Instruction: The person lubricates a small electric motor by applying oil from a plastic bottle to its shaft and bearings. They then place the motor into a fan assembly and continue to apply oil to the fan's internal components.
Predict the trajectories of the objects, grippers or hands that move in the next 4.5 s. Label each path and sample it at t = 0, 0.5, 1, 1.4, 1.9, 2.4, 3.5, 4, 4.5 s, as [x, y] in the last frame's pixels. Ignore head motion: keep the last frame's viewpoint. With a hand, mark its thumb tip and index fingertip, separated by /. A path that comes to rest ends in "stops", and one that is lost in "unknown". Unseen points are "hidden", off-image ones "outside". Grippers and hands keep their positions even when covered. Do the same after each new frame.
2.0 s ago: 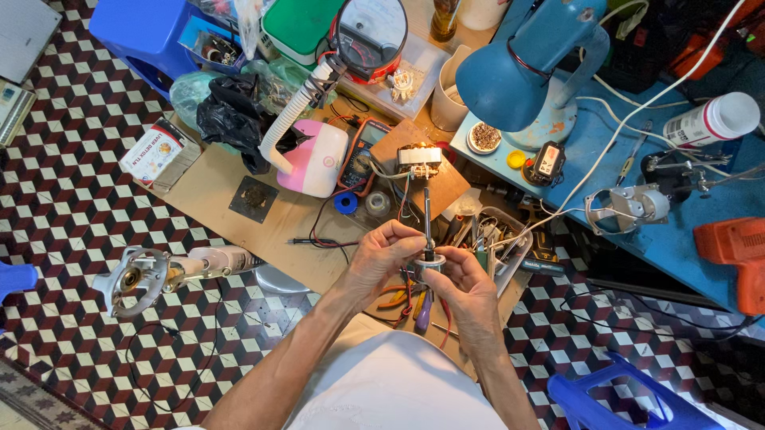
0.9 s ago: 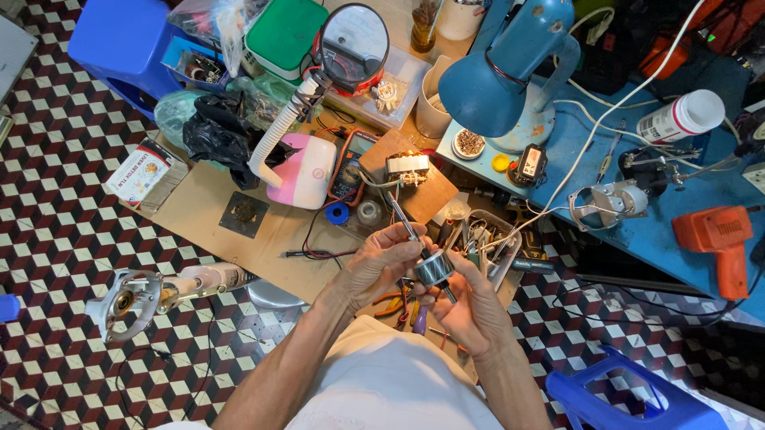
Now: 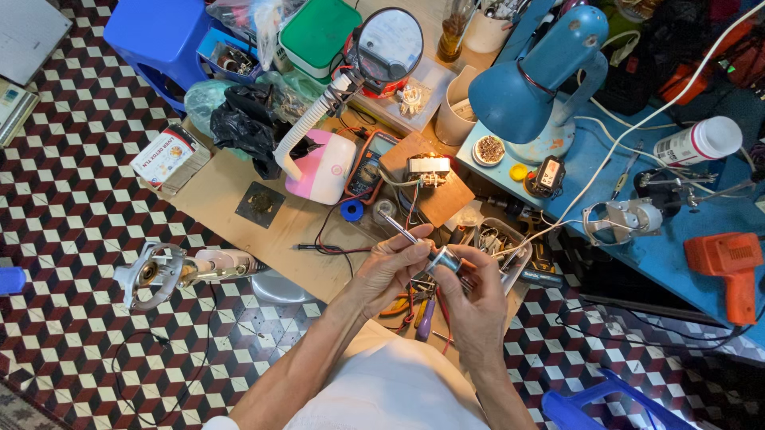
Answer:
metal motor rotor with shaft: [442, 259] [442, 254] [439, 254] [438, 252] [445, 260] [466, 252] [486, 250] [481, 252] [477, 264]
left hand: [420, 247]/[428, 229] [419, 237]/[424, 221] [421, 237]/[426, 222] [421, 233]/[428, 218] [425, 238]/[433, 225] [433, 229]/[436, 222] [447, 235]/[457, 233] [448, 248]/[460, 238] [448, 244]/[455, 243]
right hand: [440, 275]/[453, 255] [435, 273]/[455, 250] [436, 265]/[437, 259] [426, 267]/[452, 247] [464, 253]/[447, 256] [488, 253]/[465, 251] [485, 257]/[480, 248] [495, 262]/[483, 257] [465, 286]/[486, 247]

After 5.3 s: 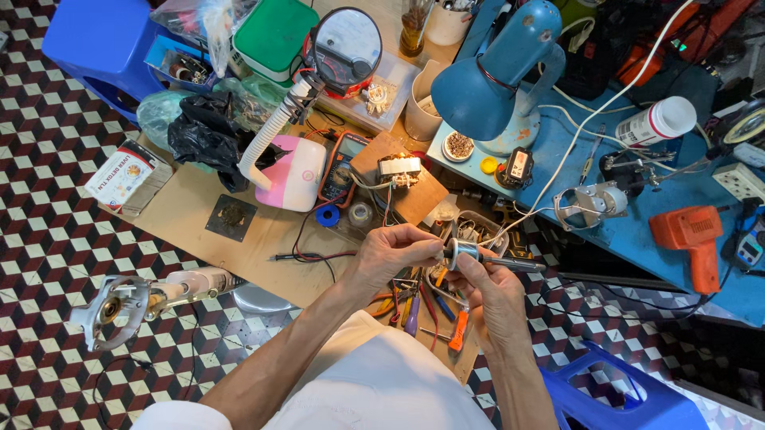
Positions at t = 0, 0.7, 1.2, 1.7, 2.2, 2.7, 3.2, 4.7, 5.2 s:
metal motor rotor with shaft: [464, 254] [456, 268] [449, 272] [450, 289] [458, 321] [456, 345] [460, 344] [279, 241] [283, 216]
left hand: [431, 245]/[436, 244] [431, 268]/[438, 263] [399, 271]/[404, 267] [407, 282]/[411, 272] [412, 254]/[411, 250] [419, 220]/[411, 215] [399, 239]/[398, 232] [293, 231]/[289, 250] [292, 232]/[279, 230]
right hand: [466, 261]/[460, 250] [465, 276]/[460, 266] [459, 277]/[448, 274] [459, 299]/[448, 294] [470, 334]/[456, 329] [461, 362]/[445, 355] [464, 356]/[449, 350] [371, 297]/[378, 284] [404, 275]/[406, 280]

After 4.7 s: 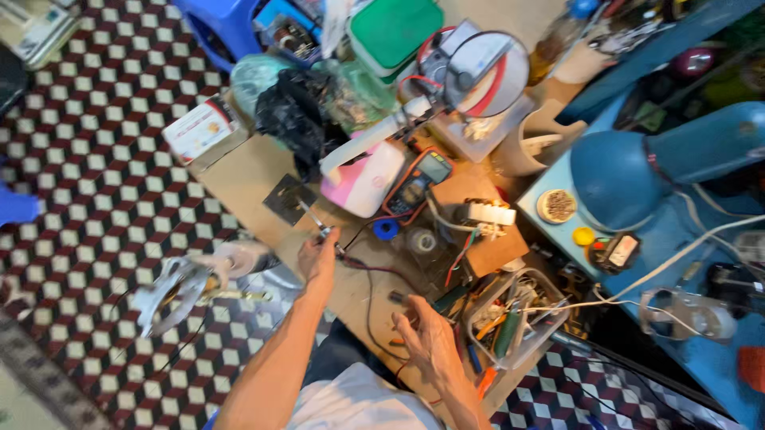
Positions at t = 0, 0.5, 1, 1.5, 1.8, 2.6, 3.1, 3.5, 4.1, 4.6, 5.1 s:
metal motor rotor with shaft: [325, 236] [339, 218] stops
white plastic jar with red label: outside outside outside outside outside outside outside [709, 216] [760, 324] [561, 385] [516, 394]
left hand: [337, 223]/[327, 238] [337, 226]/[324, 218] [530, 258]/[533, 267] [522, 314]/[531, 298] [491, 308]/[477, 307] [482, 295]/[495, 266] [693, 238]/[729, 223] [686, 219]/[701, 198] [643, 315]/[638, 300] [524, 406]/[524, 380] [454, 342]/[461, 328]
right hand: [397, 320]/[406, 306] [438, 309]/[437, 312] [635, 400]/[703, 361] [554, 315]/[538, 289] [537, 309]/[513, 311] [550, 320]/[580, 311] [588, 363]/[622, 358] [566, 401]/[590, 395] [559, 376]/[577, 358] [493, 364]/[556, 340] [468, 372]/[527, 364]

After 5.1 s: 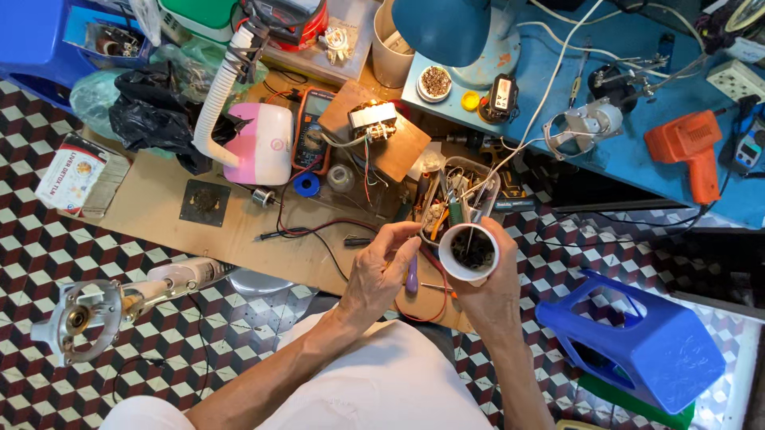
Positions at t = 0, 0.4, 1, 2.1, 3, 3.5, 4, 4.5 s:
white plastic jar with red label: [469, 251] [472, 257] [441, 252] [349, 252] [357, 248] [391, 247] [397, 235] [419, 227]
metal tweezers: hidden hidden hidden hidden hidden [523, 245] [465, 271] [566, 261]
left hand: [414, 245]/[417, 232] [420, 251]/[427, 240] [402, 232]/[412, 233] [342, 218]/[372, 237] [352, 218]/[379, 239] [386, 220]/[408, 241] [393, 206]/[414, 229] [415, 201]/[435, 219]
right hand: [436, 263]/[477, 227] [446, 270]/[484, 228] [418, 273]/[446, 223] [458, 222]/[467, 211] [468, 254]/[467, 256] [510, 286]/[518, 274] [454, 286]/[452, 286] [559, 295]/[564, 283]

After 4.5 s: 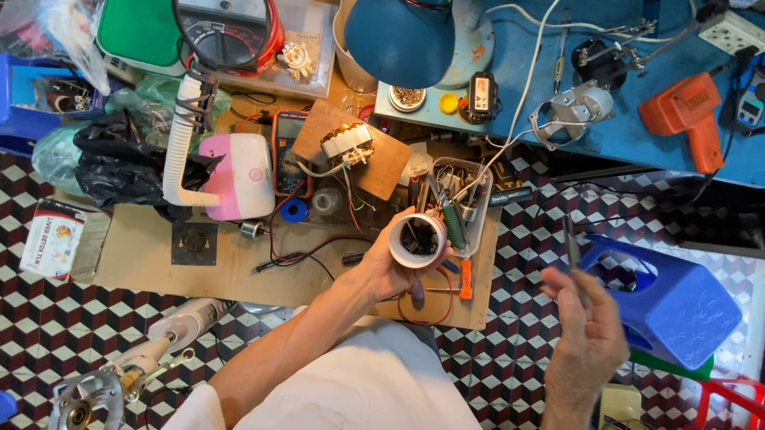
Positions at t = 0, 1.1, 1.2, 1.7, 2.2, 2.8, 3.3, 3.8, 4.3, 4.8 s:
white plastic jar with red label: [417, 240] [443, 253] [437, 252] [423, 255] [418, 255] [386, 267] [367, 267] [371, 269] [367, 272] [373, 275]
metal tweezers: [574, 253] [455, 240] [471, 247] [467, 259] [452, 263] [407, 268] [403, 265] [423, 266] [394, 276] [401, 284]
left hand: [409, 207]/[433, 223] [418, 220]/[449, 233] [412, 217]/[443, 231] [402, 222]/[434, 234] [397, 224]/[427, 235] [360, 240]/[392, 248] [336, 247]/[371, 248] [338, 247]/[374, 250] stops
right hand: [571, 291]/[574, 275] [451, 249]/[460, 235] [464, 255]/[476, 241] [463, 268]/[476, 255] [441, 268]/[454, 258] [396, 274]/[399, 257] [396, 278]/[398, 259] [415, 276]/[419, 259] [384, 284]/[386, 269] [393, 293]/[393, 278]

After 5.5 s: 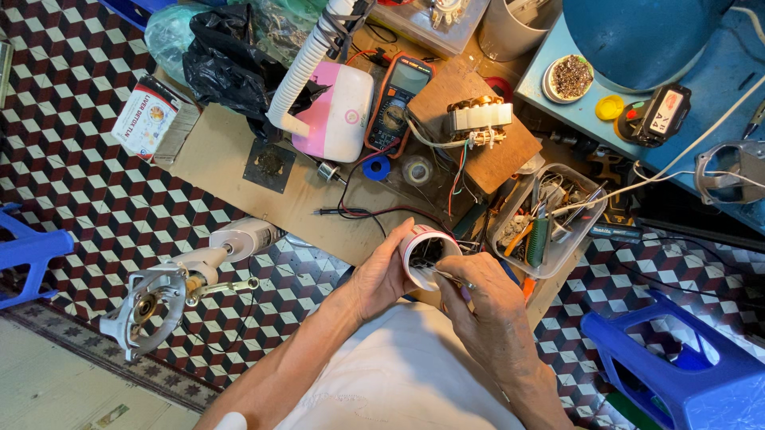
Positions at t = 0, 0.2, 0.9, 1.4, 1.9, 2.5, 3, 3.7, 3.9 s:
white plastic jar with red label: [428, 257] [429, 258] [434, 250] [427, 257] [425, 255] [427, 255] [436, 244] [457, 242] [486, 248]
metal tweezers: [449, 276] [446, 274] [511, 262] [490, 295] [452, 285] [452, 275] [507, 263] [535, 273] [558, 276]
left hand: [406, 219]/[438, 236] [406, 218]/[440, 237] [408, 216]/[444, 232] [407, 220]/[436, 237] [405, 219]/[436, 238] [404, 219]/[436, 237] [409, 212]/[444, 224] [440, 208]/[467, 225] [470, 206]/[492, 225]
right hand: [438, 283]/[442, 266] [436, 283]/[440, 267] [512, 264]/[517, 257] [476, 296]/[490, 284] [436, 288]/[442, 272] [440, 280]/[445, 268] [512, 260]/[513, 252] [544, 275]/[547, 268] [570, 280]/[573, 273]

